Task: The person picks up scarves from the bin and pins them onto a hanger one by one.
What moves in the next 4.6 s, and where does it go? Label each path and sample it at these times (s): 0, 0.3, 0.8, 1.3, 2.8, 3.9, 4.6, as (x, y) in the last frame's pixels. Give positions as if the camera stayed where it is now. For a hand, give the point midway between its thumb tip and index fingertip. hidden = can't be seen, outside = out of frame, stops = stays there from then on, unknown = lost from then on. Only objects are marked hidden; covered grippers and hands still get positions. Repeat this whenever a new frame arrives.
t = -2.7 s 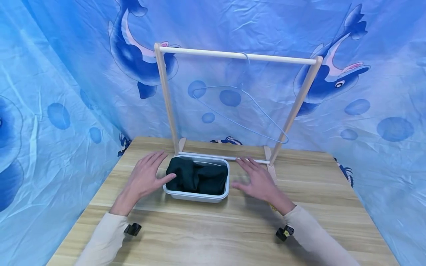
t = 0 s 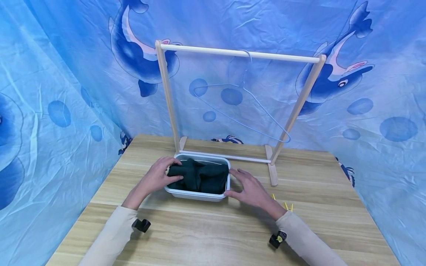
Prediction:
dark green scarf: (198, 176) (198, 176) (198, 176) (197, 174) (191, 165) (193, 157) (198, 160)
left hand: (177, 172) (176, 172) (176, 166) (175, 158) (167, 135) (163, 123) (171, 123)

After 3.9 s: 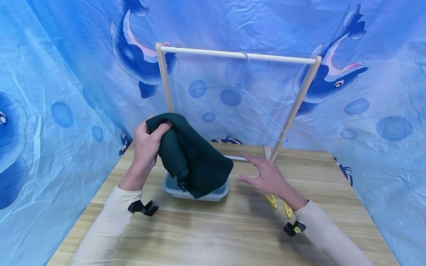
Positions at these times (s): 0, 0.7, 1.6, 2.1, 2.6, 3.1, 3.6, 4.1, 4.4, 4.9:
dark green scarf: (192, 157) (198, 160) (209, 160) (206, 156) (204, 152) (206, 151) (210, 155) (213, 157) (218, 160) (219, 148)
light blue wire hanger: (240, 102) (240, 102) (240, 102) (243, 99) (247, 91) (247, 95) (235, 117) (229, 125) (226, 132) (217, 133)
left hand: (164, 123) (171, 123) (178, 121) (175, 118) (173, 113) (175, 112) (179, 118) (180, 119) (182, 118) (183, 116)
right hand: (235, 166) (258, 118) (261, 110) (267, 105) (272, 96) (276, 103) (263, 124) (256, 133) (252, 139) (247, 144)

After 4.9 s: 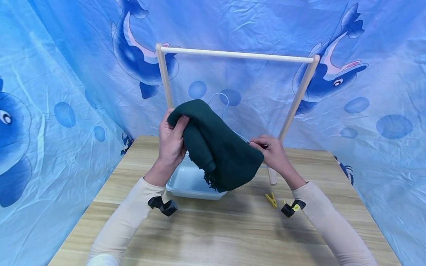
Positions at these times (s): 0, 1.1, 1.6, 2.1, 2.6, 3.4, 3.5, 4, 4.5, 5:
dark green scarf: (218, 147) (217, 156) (212, 153) (211, 151) (209, 151) (212, 156) (211, 156) (213, 163) (210, 162) (208, 164)
light blue wire hanger: (217, 133) (216, 135) (218, 130) (219, 124) (218, 124) (214, 128) (213, 129) (218, 123) (219, 125) (215, 129)
left hand: (182, 116) (189, 129) (182, 127) (180, 125) (179, 126) (189, 122) (192, 120) (193, 119) (184, 122) (179, 127)
right hand: (247, 144) (243, 144) (246, 141) (249, 135) (248, 134) (243, 138) (242, 139) (245, 137) (247, 138) (248, 140)

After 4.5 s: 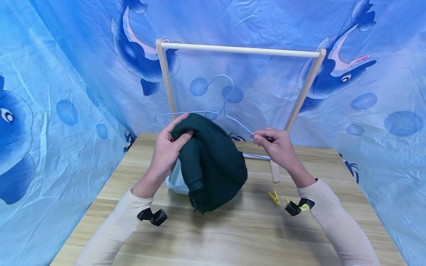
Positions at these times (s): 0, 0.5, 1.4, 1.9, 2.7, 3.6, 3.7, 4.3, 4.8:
dark green scarf: (212, 162) (209, 164) (207, 163) (208, 163) (210, 166) (212, 168) (212, 168) (213, 172) (212, 177)
light blue wire hanger: (221, 124) (217, 128) (216, 124) (217, 124) (215, 130) stops
left hand: (185, 122) (180, 127) (180, 126) (181, 127) (191, 132) (191, 137) (192, 139) (201, 162) (203, 146)

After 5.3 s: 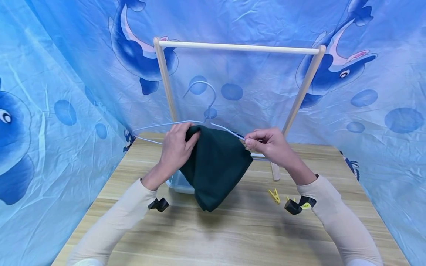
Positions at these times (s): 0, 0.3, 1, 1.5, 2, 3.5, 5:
dark green scarf: (214, 164) (215, 162) (217, 171) (216, 166) (219, 171) (224, 170) (220, 169)
light blue wire hanger: (206, 132) (206, 130) (206, 130) (205, 128) (205, 128) (202, 124) (208, 127)
left hand: (194, 130) (196, 135) (212, 155) (206, 142) (212, 157) (207, 150) (186, 141)
right hand: (242, 143) (242, 139) (244, 135) (242, 136) (244, 134) (240, 131) (243, 132)

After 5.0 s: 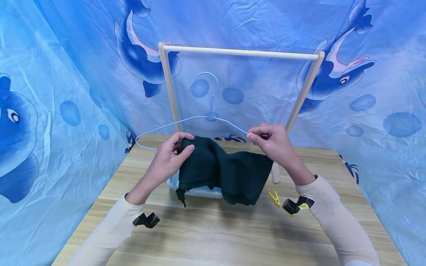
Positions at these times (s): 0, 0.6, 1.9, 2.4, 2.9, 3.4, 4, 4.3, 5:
dark green scarf: (221, 171) (215, 170) (216, 169) (208, 165) (212, 163) (213, 168) (213, 166) (211, 164) (215, 167)
light blue wire hanger: (210, 129) (210, 130) (216, 122) (216, 119) (215, 119) (216, 119) (216, 122) (216, 120) (210, 121)
left hand: (188, 143) (182, 136) (171, 144) (157, 141) (157, 146) (163, 155) (177, 152) (206, 148) (209, 149)
right hand: (244, 136) (243, 136) (250, 131) (251, 128) (252, 127) (254, 126) (253, 128) (252, 127) (245, 129)

